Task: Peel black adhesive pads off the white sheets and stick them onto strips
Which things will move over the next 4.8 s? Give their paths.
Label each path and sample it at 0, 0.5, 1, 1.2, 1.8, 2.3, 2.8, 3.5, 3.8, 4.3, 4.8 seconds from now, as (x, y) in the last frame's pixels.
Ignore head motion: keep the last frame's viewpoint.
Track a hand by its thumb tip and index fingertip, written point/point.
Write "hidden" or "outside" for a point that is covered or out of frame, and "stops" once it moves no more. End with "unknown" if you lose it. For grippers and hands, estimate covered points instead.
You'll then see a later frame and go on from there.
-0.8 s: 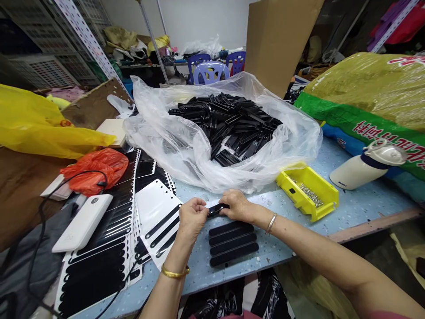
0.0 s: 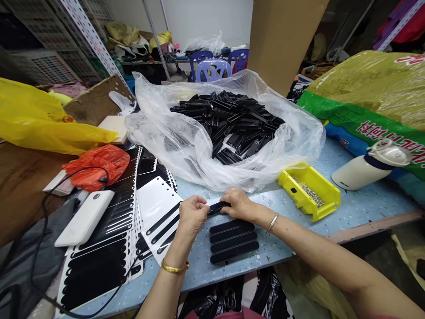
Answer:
patterned black strip 1: (220, 207) (220, 208) (219, 211) (219, 212) (219, 213) (220, 215) (220, 215) (221, 216) (221, 215) (224, 208) (229, 217)
thin black trimming: hidden hidden hidden hidden hidden hidden hidden hidden hidden (244, 185) (249, 193)
left hand: (211, 207)/(207, 203) (210, 208)/(207, 204) (213, 209)/(208, 207) (212, 209)/(208, 207) (211, 212)/(209, 208) (209, 212)/(210, 209) (206, 214)/(210, 207) (216, 212)/(215, 212) (214, 211)/(213, 211) (212, 208)/(213, 210) (210, 216)/(216, 220)
right hand: (221, 210)/(222, 206) (218, 212)/(219, 204) (215, 204)/(219, 207) (215, 206)/(217, 207) (214, 206)/(217, 207) (215, 210)/(220, 206) (215, 210)/(221, 207) (216, 209)/(221, 208) (213, 209)/(219, 208) (247, 192)/(246, 197) (249, 209)/(248, 215)

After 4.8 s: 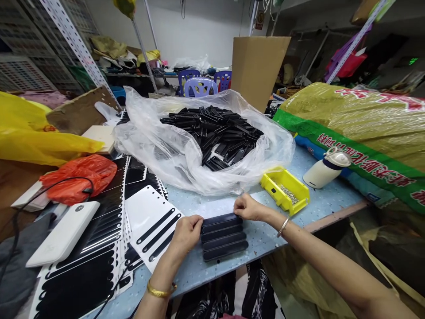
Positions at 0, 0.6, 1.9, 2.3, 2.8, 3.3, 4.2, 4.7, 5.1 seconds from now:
patterned black strip 1: (220, 219) (220, 218) (221, 218) (220, 222) (221, 203) (217, 196) stops
patterned black strip 2: (222, 226) (224, 224) (222, 226) (222, 228) (222, 209) (218, 202) stops
patterned black strip 3: (222, 233) (226, 232) (223, 233) (223, 236) (222, 215) (218, 210) (220, 214) (218, 210) (218, 210)
patterned black strip 4: (224, 241) (227, 240) (224, 241) (225, 244) (221, 221) (219, 218) (220, 221) (220, 218) (217, 215)
patterned black strip 5: (226, 250) (228, 248) (226, 250) (226, 253) (222, 227) (219, 226) (221, 230) (221, 224) (216, 228)
thin black trimming: (237, 196) (242, 204) (263, 198) stops
left hand: (202, 219)/(207, 223) (220, 254)/(216, 221) (206, 258)/(204, 214) (206, 262)/(202, 216) (206, 203)/(205, 215) (204, 197)/(203, 213) (199, 240)/(209, 227) (202, 226)/(207, 213) (192, 236)/(200, 233)
right hand: (237, 211)/(237, 216) (249, 208)/(247, 210) (237, 231)/(235, 209) (243, 262)/(236, 216) (231, 200)/(235, 215) (220, 185)/(231, 193) (236, 237)/(232, 219) (234, 215)/(232, 218) (238, 221)/(231, 216)

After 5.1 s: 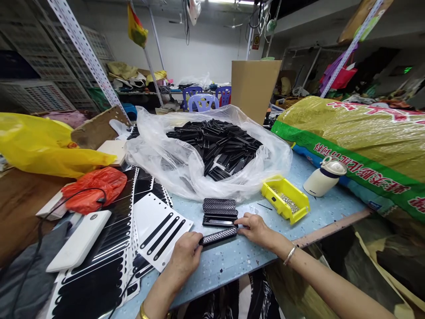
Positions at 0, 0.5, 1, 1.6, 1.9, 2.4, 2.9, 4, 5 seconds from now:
patterned black strip 1: (219, 202) (219, 202) (219, 202) (215, 218) (215, 218) (217, 220) stops
patterned black strip 2: (220, 210) (220, 210) (220, 210) (217, 225) (217, 225) (218, 226) (218, 226) (218, 230) (218, 230)
patterned black strip 3: (220, 217) (219, 217) (220, 213) (218, 232) (217, 232) (218, 232) (219, 235) (218, 239) (218, 239)
patterned black strip 4: (220, 223) (218, 223) (220, 220) (219, 239) (219, 238) (219, 239) (220, 243) (218, 249) (218, 249)
patterned black strip 5: (219, 237) (218, 239) (218, 239) (219, 247) (219, 246) (220, 247) (222, 253) (217, 260) (217, 260)
white backing sheet with pads: (161, 229) (161, 229) (161, 229) (161, 229) (161, 229) (161, 229) (161, 229) (157, 233) (170, 238)
black adhesive pad: (157, 229) (157, 229) (157, 229) (157, 229) (157, 229) (157, 229) (157, 229) (157, 229) (161, 237)
left hand: (197, 244)/(204, 241) (199, 234)/(201, 224) (202, 210)/(204, 203) (199, 223)/(204, 220) unknown
right hand: (241, 230)/(233, 225) (234, 224)/(230, 225) (240, 208)/(237, 208) (231, 213)/(230, 221) (239, 203)/(233, 209) (234, 209)/(226, 214) (240, 206)/(230, 210) (183, 263)/(169, 255) (160, 251)/(167, 227)

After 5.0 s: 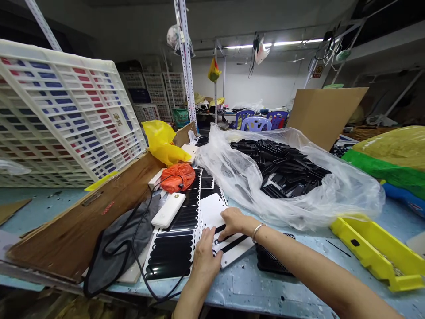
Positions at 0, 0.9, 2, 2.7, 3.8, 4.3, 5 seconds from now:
black adhesive pad: (220, 229) (233, 225) (237, 234) (323, 259) (288, 282) (301, 292) (297, 260)
left hand: (216, 251)/(216, 228) (221, 232)/(221, 235) (227, 241)/(227, 253) (240, 245)/(238, 252) (278, 274)/(281, 290) (286, 281)/(288, 301) (264, 265)/(264, 257)
right hand: (219, 241)/(224, 222) (242, 233)/(238, 233) (236, 240)/(233, 238) (335, 266)/(325, 258) (308, 296)/(300, 290) (316, 304)/(318, 306) (313, 270)/(310, 266)

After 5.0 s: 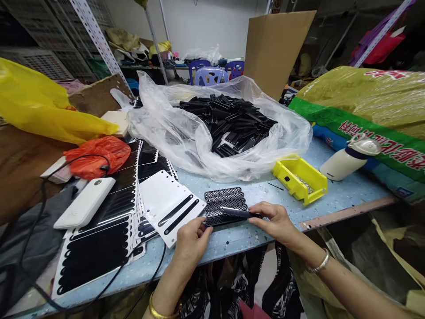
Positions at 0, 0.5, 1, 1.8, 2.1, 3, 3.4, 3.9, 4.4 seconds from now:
patterned black strip 5: (224, 220) (231, 232) (228, 231) stops
black adhesive pad: (238, 213) (233, 229) (230, 228) stops
left hand: (210, 227)/(210, 220) (213, 239)/(213, 224) (214, 236)/(214, 227) (215, 235)/(213, 226) (213, 236)/(213, 226) (211, 228)/(212, 226) (212, 227)/(212, 226) (214, 223)/(214, 229) (214, 223)/(213, 231)
right hand: (250, 217)/(248, 214) (250, 231)/(246, 228) (243, 227)/(238, 224) (243, 228)/(238, 226) (243, 229)/(239, 226) (243, 228)/(239, 227) (242, 228)/(239, 226) (242, 228)/(239, 227) (242, 232)/(239, 225)

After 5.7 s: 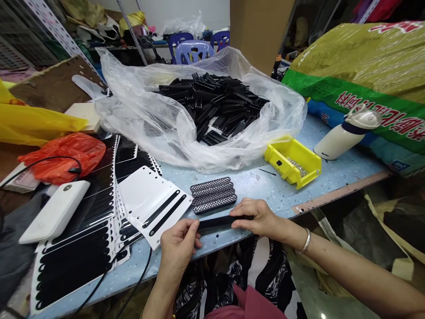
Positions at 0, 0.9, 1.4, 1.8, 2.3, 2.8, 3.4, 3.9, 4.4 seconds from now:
left hand: (201, 220)/(200, 226) (201, 220)/(200, 225) (201, 220)/(200, 226) (201, 220)/(201, 226) (201, 223)/(202, 231) (199, 227)/(202, 234) (197, 225)/(202, 230) (224, 216)/(215, 218) (200, 222)/(197, 216)
right hand: (232, 226)/(229, 217) (233, 226)/(228, 219) (233, 226)/(230, 214) (243, 223)/(245, 205) (220, 219)/(234, 207) (222, 213)/(237, 216) (239, 202)/(244, 220) (235, 212)/(237, 226) (237, 213)/(240, 226)

